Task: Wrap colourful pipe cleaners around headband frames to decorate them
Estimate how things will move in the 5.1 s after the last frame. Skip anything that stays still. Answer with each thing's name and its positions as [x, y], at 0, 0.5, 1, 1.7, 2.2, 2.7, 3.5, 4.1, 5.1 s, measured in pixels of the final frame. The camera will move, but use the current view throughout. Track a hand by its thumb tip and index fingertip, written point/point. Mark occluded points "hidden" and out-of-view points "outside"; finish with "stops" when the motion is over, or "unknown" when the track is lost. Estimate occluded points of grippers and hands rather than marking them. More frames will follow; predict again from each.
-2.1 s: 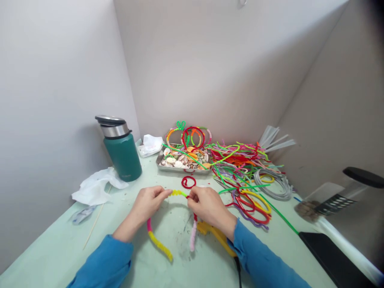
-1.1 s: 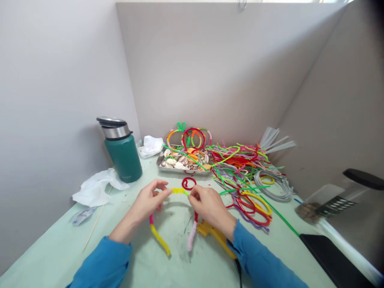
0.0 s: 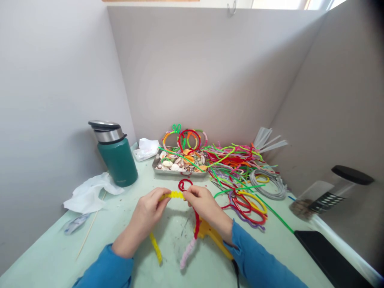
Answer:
left hand: [168, 198]/[171, 195] [170, 198]/[173, 194] [170, 199]/[176, 194] [170, 199]/[173, 193] [171, 199]/[170, 195] [168, 198]/[169, 191] [167, 198]/[172, 194] [179, 183]/[179, 194] [178, 194]/[180, 190]
right hand: [186, 193]/[187, 202] [180, 202]/[179, 191] [181, 198]/[180, 198] [180, 199]/[179, 197] [180, 198]/[179, 196] [180, 197]/[178, 194] [179, 198]/[177, 194] [184, 191]/[182, 193] [184, 193]/[183, 191]

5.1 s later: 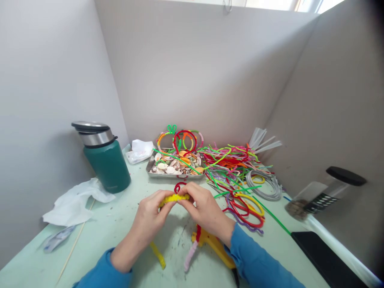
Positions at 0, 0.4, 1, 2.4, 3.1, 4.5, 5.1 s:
left hand: [174, 201]/[176, 197] [173, 199]/[177, 194] [174, 197]/[177, 199] [171, 201]/[172, 194] [170, 198]/[171, 197] [176, 203]/[175, 186] [175, 202]/[175, 188]
right hand: [180, 200]/[179, 198] [182, 196]/[179, 199] [182, 199]/[176, 201] [179, 200]/[179, 200] [180, 197]/[177, 199] [185, 193]/[181, 199] [184, 196]/[179, 202]

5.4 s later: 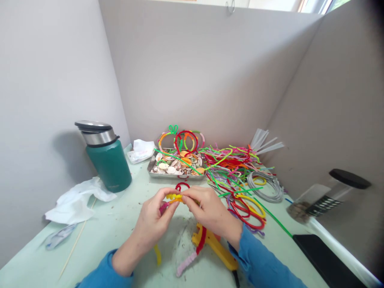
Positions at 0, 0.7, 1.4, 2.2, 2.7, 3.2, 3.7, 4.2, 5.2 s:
multicoloured pipe-cleaner-wrapped headband: [179, 201] [179, 201] [180, 195] [181, 194] [181, 194] [181, 194] [180, 192] [179, 191] [176, 195]
coiled yellow pipe cleaner: [175, 197] [176, 198] [178, 191] [176, 191] [177, 191] [178, 192] [177, 189] [176, 188] [173, 191]
left hand: [177, 202]/[178, 194] [177, 203]/[180, 195] [173, 196]/[172, 187] [165, 201]/[164, 195] [165, 201]/[166, 199] [161, 199]/[162, 196] [164, 200]/[161, 195] [165, 199]/[162, 190] [168, 200]/[166, 189]
right hand: [185, 197]/[179, 202] [185, 197]/[180, 203] [185, 196]/[181, 194] [187, 196]/[186, 192] [190, 195]/[188, 192] [192, 197]/[189, 193] [191, 196]/[191, 194] [191, 197]/[191, 192] [188, 199]/[186, 195]

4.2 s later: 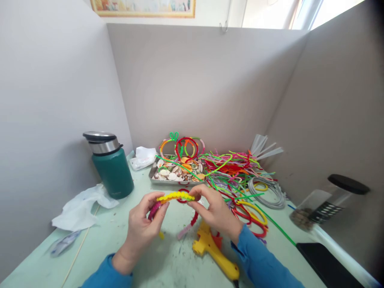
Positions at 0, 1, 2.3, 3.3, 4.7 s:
multicoloured pipe-cleaner-wrapped headband: [179, 198] [176, 202] [173, 201] [172, 203] [174, 212]
coiled yellow pipe cleaner: [176, 194] [173, 198] [162, 202] [163, 203] [167, 208]
left hand: [165, 206]/[162, 197] [168, 206]/[166, 196] [160, 192]/[172, 200] [161, 193]/[174, 200] [173, 207]/[175, 211]
right hand: [190, 203]/[190, 198] [188, 205]/[185, 202] [185, 206]/[182, 205] [186, 207]/[183, 207] [182, 210]/[179, 214]

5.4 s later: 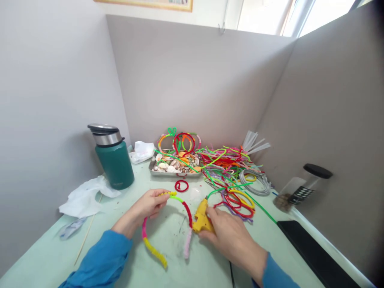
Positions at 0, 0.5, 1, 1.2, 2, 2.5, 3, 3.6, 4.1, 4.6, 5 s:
yellow hot glue gun: [203, 221] [230, 208] [219, 179] [220, 180] [205, 203] [205, 203] [205, 203] [204, 206] [192, 221] stops
left hand: [173, 194]/[173, 198] [172, 194]/[173, 196] [173, 193]/[173, 198] [174, 194]/[174, 198] [173, 195]/[172, 199] [173, 194]/[170, 200] [173, 194]/[172, 199] [171, 192]/[166, 200] [177, 195]/[178, 200] [179, 198]/[182, 201] [177, 198]/[181, 199]
right hand: [205, 229]/[207, 217] [231, 211]/[222, 209] [211, 185]/[210, 185] [215, 187]/[210, 189] [199, 212]/[202, 218] [199, 213]/[202, 218] [199, 214]/[202, 219] [200, 214]/[207, 214] [188, 196]/[184, 194] [184, 196]/[182, 199] [184, 197]/[183, 201]

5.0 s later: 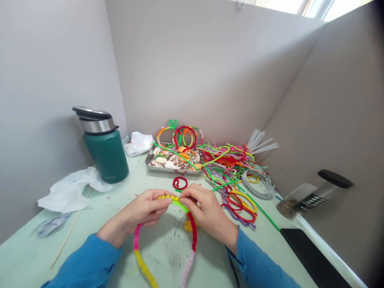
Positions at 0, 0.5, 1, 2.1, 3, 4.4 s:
multicoloured pipe-cleaner-wrapped headband: [175, 202] [176, 201] [176, 200] [177, 186] stops
coiled yellow pipe cleaner: [170, 198] [170, 196] [170, 195] [175, 181] [178, 181] [172, 181]
left hand: [174, 199]/[179, 200] [174, 196]/[177, 199] [176, 195]/[177, 200] [164, 178]/[169, 180] [170, 187]/[172, 182] [167, 185]/[164, 183]
right hand: [182, 199]/[181, 203] [178, 205]/[180, 203] [179, 204]/[180, 197] [192, 188]/[189, 189] [193, 186]/[190, 187] [195, 191]/[194, 189]

